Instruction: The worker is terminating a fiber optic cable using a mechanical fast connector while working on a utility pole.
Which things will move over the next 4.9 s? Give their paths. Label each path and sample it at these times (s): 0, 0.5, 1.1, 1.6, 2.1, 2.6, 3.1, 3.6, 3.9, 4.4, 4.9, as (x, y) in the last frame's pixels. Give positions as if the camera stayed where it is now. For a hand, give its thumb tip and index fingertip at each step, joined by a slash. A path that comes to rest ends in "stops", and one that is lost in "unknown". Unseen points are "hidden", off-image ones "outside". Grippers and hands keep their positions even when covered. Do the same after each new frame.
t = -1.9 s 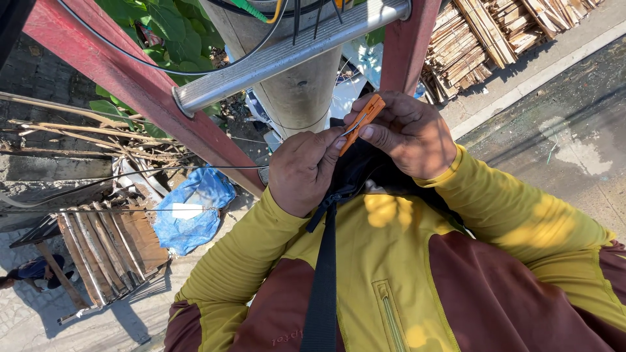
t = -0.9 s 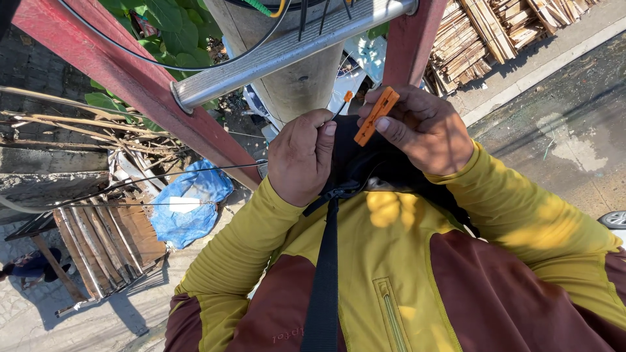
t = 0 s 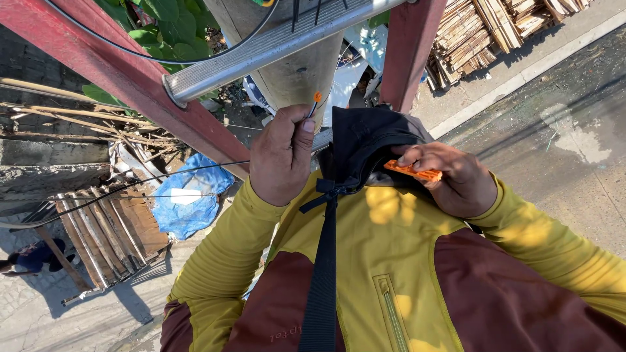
orange plastic fiber length guide: (413, 171) (402, 185) (422, 159) (412, 160) (400, 153) hidden hidden hidden hidden hidden hidden
black fiber optic cable with orange boot: (219, 164) (221, 166) (220, 166) (217, 168) (218, 170) (218, 170) (227, 173) (268, 146) (261, 107) (292, 117) (293, 137)
left hand: (311, 122)/(310, 111) (312, 123)/(310, 114) (312, 124)/(310, 115) (308, 126)/(306, 113) (310, 132)/(321, 129) (312, 132)/(320, 121) (328, 128)/(307, 79) (255, 234)/(268, 236) (280, 217)/(277, 211) (293, 203)/(288, 203) (315, 188)/(320, 180)
right hand: (419, 176)/(419, 164) (415, 197)/(405, 188) (424, 170)/(430, 149) (421, 172)/(427, 159) (412, 162)/(413, 147) (409, 162)/(405, 153) (337, 127)/(326, 118) (364, 77)/(357, 76) (390, 39)/(390, 34) (385, 33)/(388, 37) (369, 69)/(371, 73)

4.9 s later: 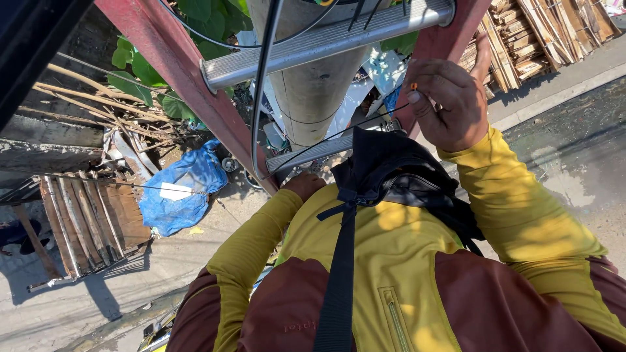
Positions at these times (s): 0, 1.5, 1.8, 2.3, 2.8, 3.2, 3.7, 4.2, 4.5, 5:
black fiber optic cable with orange boot: (323, 141) (289, 129) (287, 131) (287, 130) (289, 131) (292, 157) (282, 149) (282, 155) stops
left hand: (318, 194)/(324, 187) (308, 202)/(311, 189) (306, 195)/(308, 186) (306, 192)/(303, 187) (303, 196)/(298, 194) (306, 189)/(304, 187) (303, 190)/(302, 187) (302, 190)/(303, 183) (302, 188)/(302, 185) (303, 192)/(304, 190)
right hand: (408, 88)/(409, 92) (384, 111)/(383, 108) stops

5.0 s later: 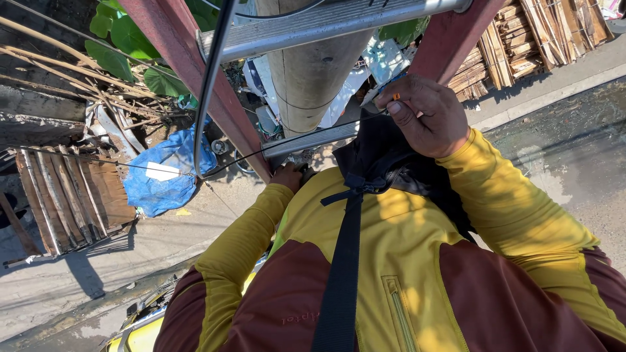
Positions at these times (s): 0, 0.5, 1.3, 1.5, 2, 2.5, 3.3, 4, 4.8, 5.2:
black fiber optic cable with orange boot: (282, 143) (281, 145) (282, 146) (281, 145) (285, 147) (281, 144) (285, 145) (281, 149) (227, 217) (248, 162)
small clear plastic bag of wipe packets: hidden hidden hidden hidden hidden (296, 165) (294, 166) (297, 168) (346, 129) (323, 110)
left hand: (297, 182)/(298, 180) (296, 176)/(294, 176) (302, 171)/(300, 174) (303, 174)/(300, 175) (299, 176)/(300, 174) (292, 166)/(290, 164) (287, 166)/(287, 158) (288, 171)/(294, 160) (323, 136)/(327, 126) (345, 135)/(341, 129)
right hand: (390, 103)/(386, 100) (391, 105)/(387, 100) (393, 106)/(388, 101) (393, 105)/(388, 102) (398, 107)/(392, 104) (393, 101)/(389, 102) (390, 108)/(388, 107) (391, 105)/(388, 100) (358, 136)/(354, 116) (355, 137)/(358, 119)

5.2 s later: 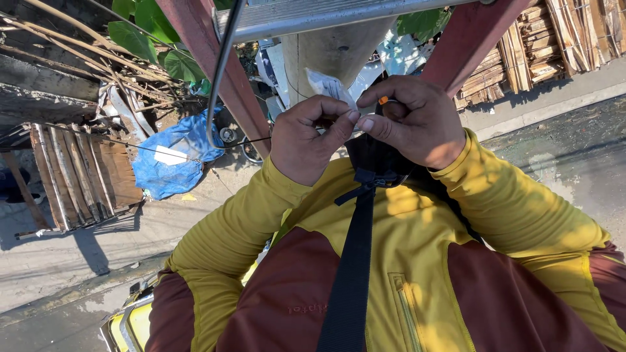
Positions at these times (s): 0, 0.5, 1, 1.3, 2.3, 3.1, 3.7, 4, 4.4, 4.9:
black fiber optic cable with orange boot: (252, 141) (238, 183) (212, 209) (250, 165) (260, 156) (258, 130) (272, 158) (275, 121) (281, 101) (285, 101)
small clear plastic bag of wipe packets: (333, 93) (355, 120) (357, 126) (357, 117) (352, 118) (364, 118) (357, 115) (358, 115) (360, 110) (360, 116)
left hand: (353, 119)/(349, 114) (358, 133)/(360, 132) (342, 122)/(345, 124) (351, 127)/(348, 125) (355, 124)/(348, 110) (355, 137)/(356, 94) (351, 124)/(347, 99) (357, 127)/(351, 98) (352, 129)/(352, 88) (353, 126)/(351, 113)
right hand: (363, 122)/(367, 104) (367, 125)/(367, 119) (381, 119)/(376, 117) (368, 145)/(374, 106) (372, 124)/(364, 115) (376, 111)/(378, 98) (380, 123)/(383, 99) (378, 121)/(379, 108) (382, 113)/(382, 100) (379, 120)/(380, 104)

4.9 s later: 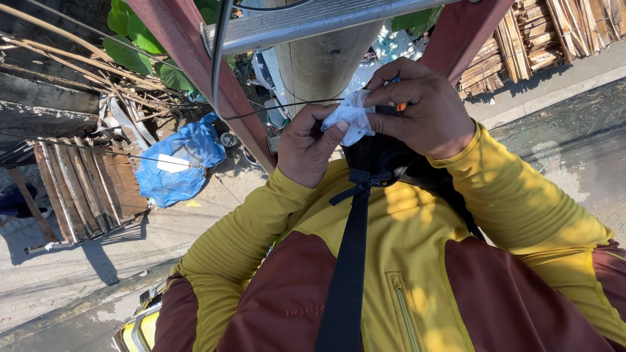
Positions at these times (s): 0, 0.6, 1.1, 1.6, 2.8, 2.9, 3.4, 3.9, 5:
black fiber optic cable with orange boot: (274, 108) (278, 55) (275, 67) (274, 58) (278, 59) (277, 57) stops
small clear plastic bag of wipe packets: (349, 118) (355, 122) (335, 122) (292, 174) (307, 165) (308, 168) hidden hidden hidden
left hand: (343, 128)/(341, 116) (355, 138)/(351, 92) (335, 126)/(339, 114) (293, 179)/(293, 171) (310, 180)/(307, 164) (311, 178)/(308, 162) (303, 181)/(299, 173) (303, 176)/(301, 176) (302, 172)/(296, 171)
right hand: (368, 121)/(368, 105) (373, 107)/(376, 103) (376, 109)/(374, 104) (374, 106)/(375, 104) (371, 113)/(368, 107) (370, 113)/(368, 108) (368, 114)/(366, 107) (370, 111)/(367, 104) (364, 111)/(362, 104)

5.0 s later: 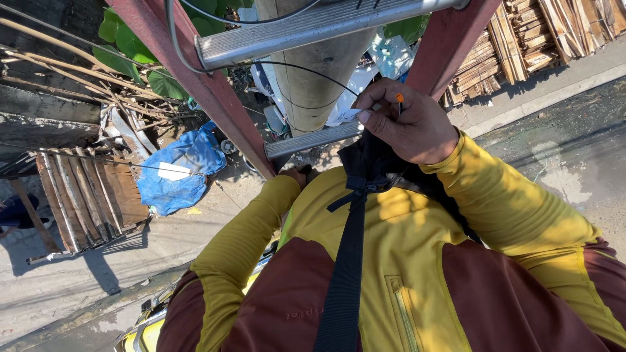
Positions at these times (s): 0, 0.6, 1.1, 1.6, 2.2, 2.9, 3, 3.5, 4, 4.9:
black fiber optic cable with orange boot: (279, 63) (274, 69) (271, 110) (237, 144) (244, 155) (266, 128) (266, 127) (236, 143) (256, 139) (276, 118)
small white alcohol wipe packet: (349, 115) (341, 129) (338, 131) (318, 105) (344, 118) (344, 123) (344, 123) (320, 109) (355, 118) (349, 123)
left hand: (303, 178)/(297, 176) (341, 137)/(339, 120) (327, 118)/(335, 122) (310, 107)/(313, 92) (338, 126)/(335, 113) (340, 131)/(332, 121) (341, 132)/(333, 123) (317, 115)/(311, 104) (347, 130)/(349, 118) (337, 128)/(347, 133)
right hand: (363, 117)/(360, 111) (354, 131)/(354, 125) (355, 133)/(348, 125) (362, 109)/(354, 95) (357, 122)/(355, 110) (353, 128)/(358, 112) (351, 128)/(358, 114) (370, 110)/(375, 102) (363, 119)/(368, 106) (357, 123)/(362, 116)

